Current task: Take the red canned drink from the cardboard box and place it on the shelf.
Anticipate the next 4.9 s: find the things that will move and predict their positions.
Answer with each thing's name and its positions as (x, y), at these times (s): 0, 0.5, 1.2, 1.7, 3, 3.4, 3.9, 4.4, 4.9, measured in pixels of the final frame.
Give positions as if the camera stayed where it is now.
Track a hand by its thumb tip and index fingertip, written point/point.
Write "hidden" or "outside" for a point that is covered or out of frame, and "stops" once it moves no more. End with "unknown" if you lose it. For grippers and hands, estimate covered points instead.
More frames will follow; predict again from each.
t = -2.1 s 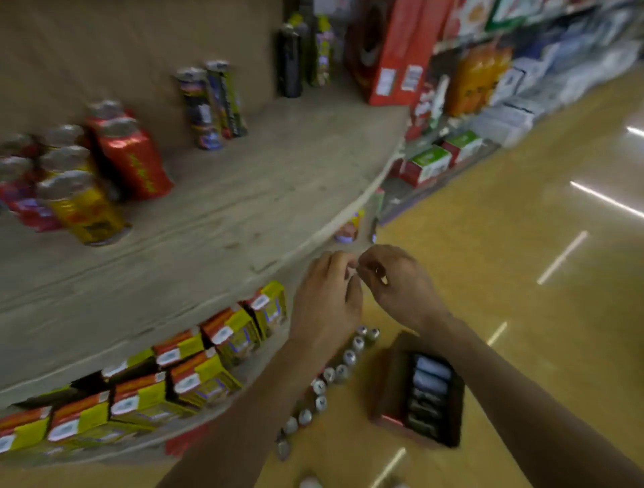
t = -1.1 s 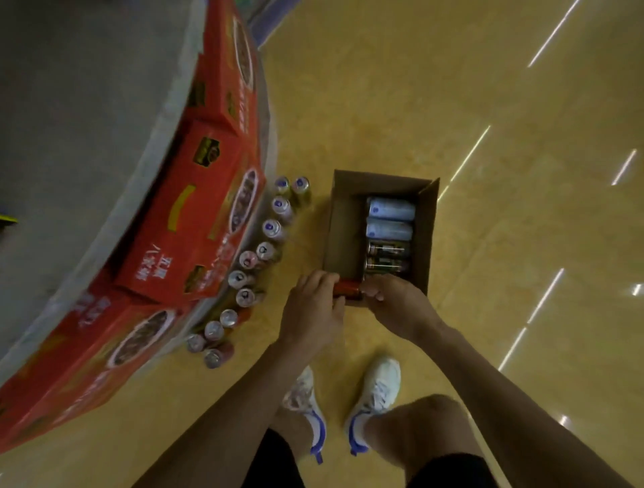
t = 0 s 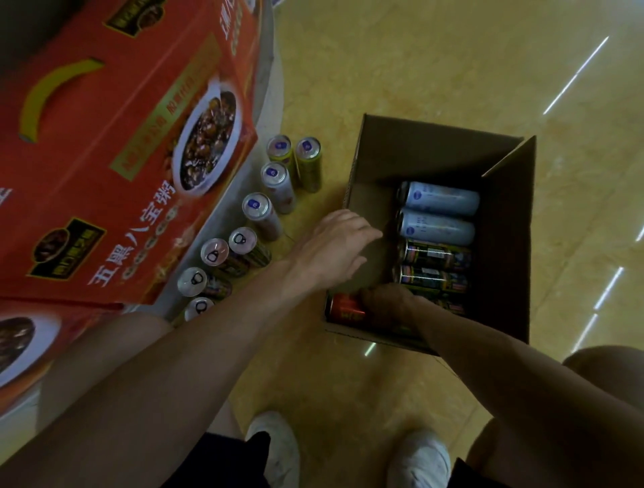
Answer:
red drink can with yellow characters: (352, 310) (380, 260) (390, 195) (388, 201) hidden hidden hidden hidden hidden
left hand: (365, 256)/(379, 226) (380, 220)/(387, 181) (406, 188)/(381, 161) (415, 192)/(394, 176) unknown
right hand: (365, 316)/(359, 299) (383, 279)/(389, 249) (378, 237)/(397, 201) (374, 247)/(383, 221) unknown

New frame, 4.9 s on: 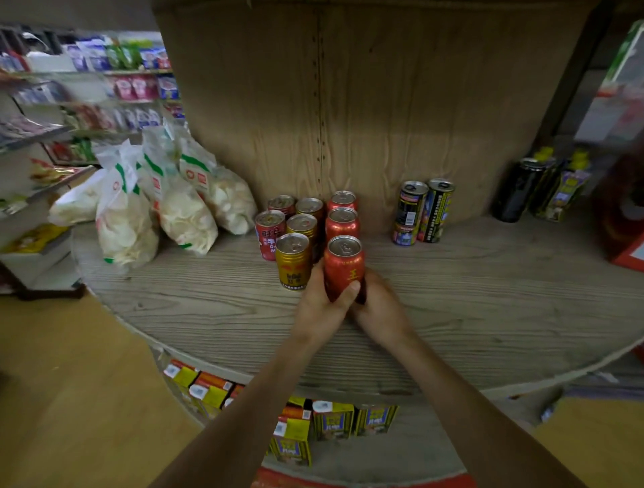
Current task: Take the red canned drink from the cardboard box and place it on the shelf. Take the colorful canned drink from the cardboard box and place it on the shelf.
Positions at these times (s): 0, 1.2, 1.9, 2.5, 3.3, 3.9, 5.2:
left hand: (358, 283)/(331, 254) (350, 277)/(325, 246) (346, 359)/(344, 318) outside outside outside outside
right hand: (336, 296)/(346, 273) (342, 288)/(358, 267) (379, 366)/(382, 343) outside outside outside outside

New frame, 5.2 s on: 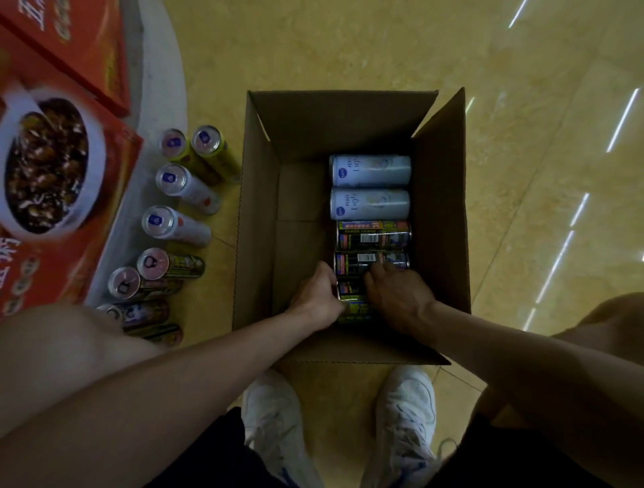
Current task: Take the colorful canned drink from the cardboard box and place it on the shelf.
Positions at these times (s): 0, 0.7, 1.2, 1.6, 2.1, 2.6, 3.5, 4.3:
slim colorful drink can: (360, 294) (341, 196) (324, 170) (322, 162) (305, 159) hidden hidden hidden
left hand: (345, 307)/(335, 284) (336, 203)/(325, 172) (349, 147)/(323, 149) (347, 148)/(331, 137) (338, 145)/(308, 123) unknown
right hand: (377, 296)/(367, 271) (344, 228)/(365, 205) (313, 223)/(346, 184) (317, 189)/(313, 189) (291, 200)/(304, 181) unknown

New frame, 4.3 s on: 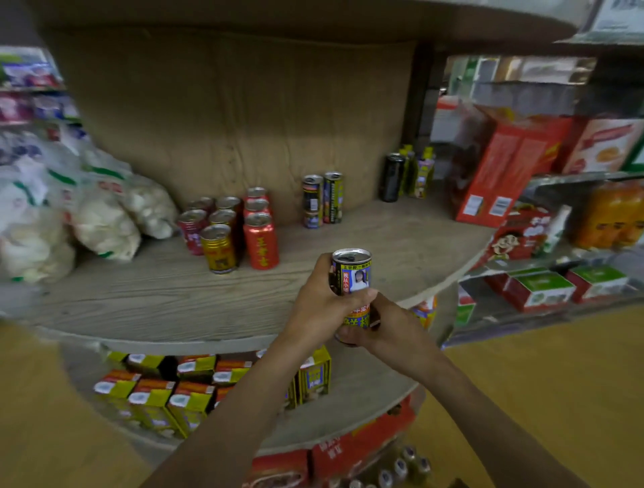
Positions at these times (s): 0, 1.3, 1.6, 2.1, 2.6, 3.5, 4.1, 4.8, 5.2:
slim colorful drink can: (352, 294) (306, 223) (300, 211) (297, 205) (294, 202) (292, 203) (293, 204) stops
left hand: (375, 294)/(356, 265) (314, 238)/(297, 226) (305, 228)/(286, 220) (299, 223)/(284, 214) (299, 214)/(285, 212) (302, 220)/(283, 215) (305, 187)/(308, 171) (288, 190)/(298, 172) (286, 194)/(296, 173)
right hand: (341, 329)/(353, 307) (310, 243)/(312, 232) (303, 238)/(307, 220) (302, 233)/(300, 213) (301, 235)/(296, 214) (315, 249)/(305, 225) (331, 189)/(322, 185) (307, 186)/(303, 185) (320, 187)/(313, 183)

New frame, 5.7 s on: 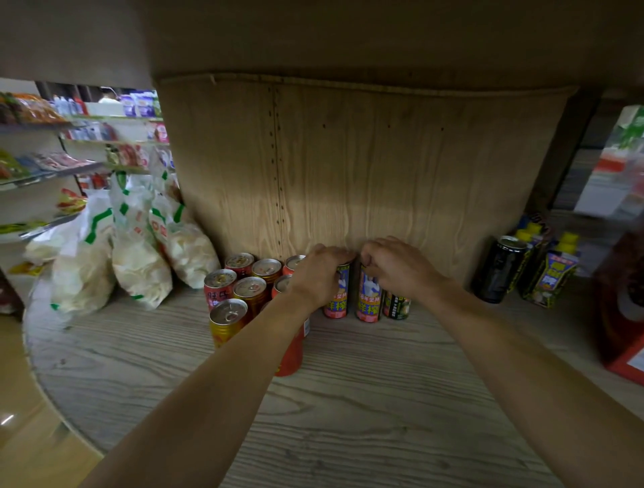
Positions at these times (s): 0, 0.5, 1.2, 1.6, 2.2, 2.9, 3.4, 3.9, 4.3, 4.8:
slim colorful drink can: (396, 300) (396, 300) (403, 287) (404, 289) (400, 290) stops
left hand: (330, 273)/(353, 249) (329, 272)/(352, 249) (364, 276)/(373, 248) (369, 273)/(370, 255) (371, 276)/(369, 252) (371, 276)/(368, 253) (371, 275)/(368, 252) (362, 281)/(367, 250) (374, 381)/(375, 350) (371, 375)/(371, 335)
right hand: (368, 269)/(365, 262) (371, 268)/(369, 263) (404, 268)/(394, 256) (400, 276)/(398, 260) (400, 276)/(397, 266) (401, 269)/(405, 266) (411, 274)/(408, 269) (409, 279)/(405, 266) (412, 320)/(405, 290) (401, 307)/(411, 297)

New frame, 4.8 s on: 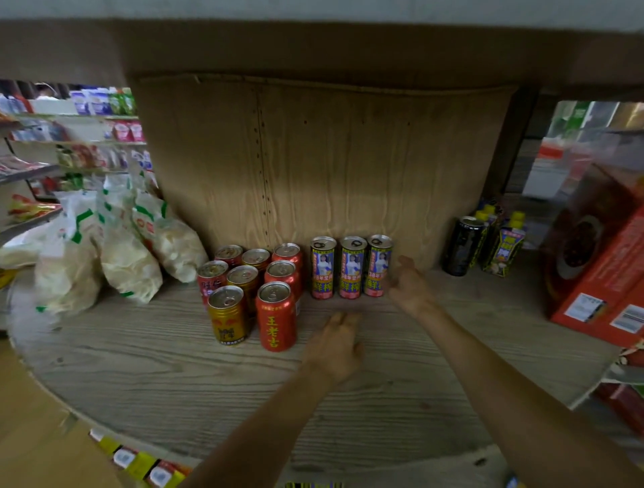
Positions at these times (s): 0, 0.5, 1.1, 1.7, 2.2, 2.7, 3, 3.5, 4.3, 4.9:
left hand: (359, 342)/(357, 309) (364, 322)/(356, 286) (364, 315)/(357, 295) (378, 348)/(374, 328) outside outside outside outside outside outside
right hand: (381, 283)/(389, 274) (367, 285)/(384, 278) (369, 286)/(381, 273) (401, 347)/(399, 339) outside outside outside outside outside outside

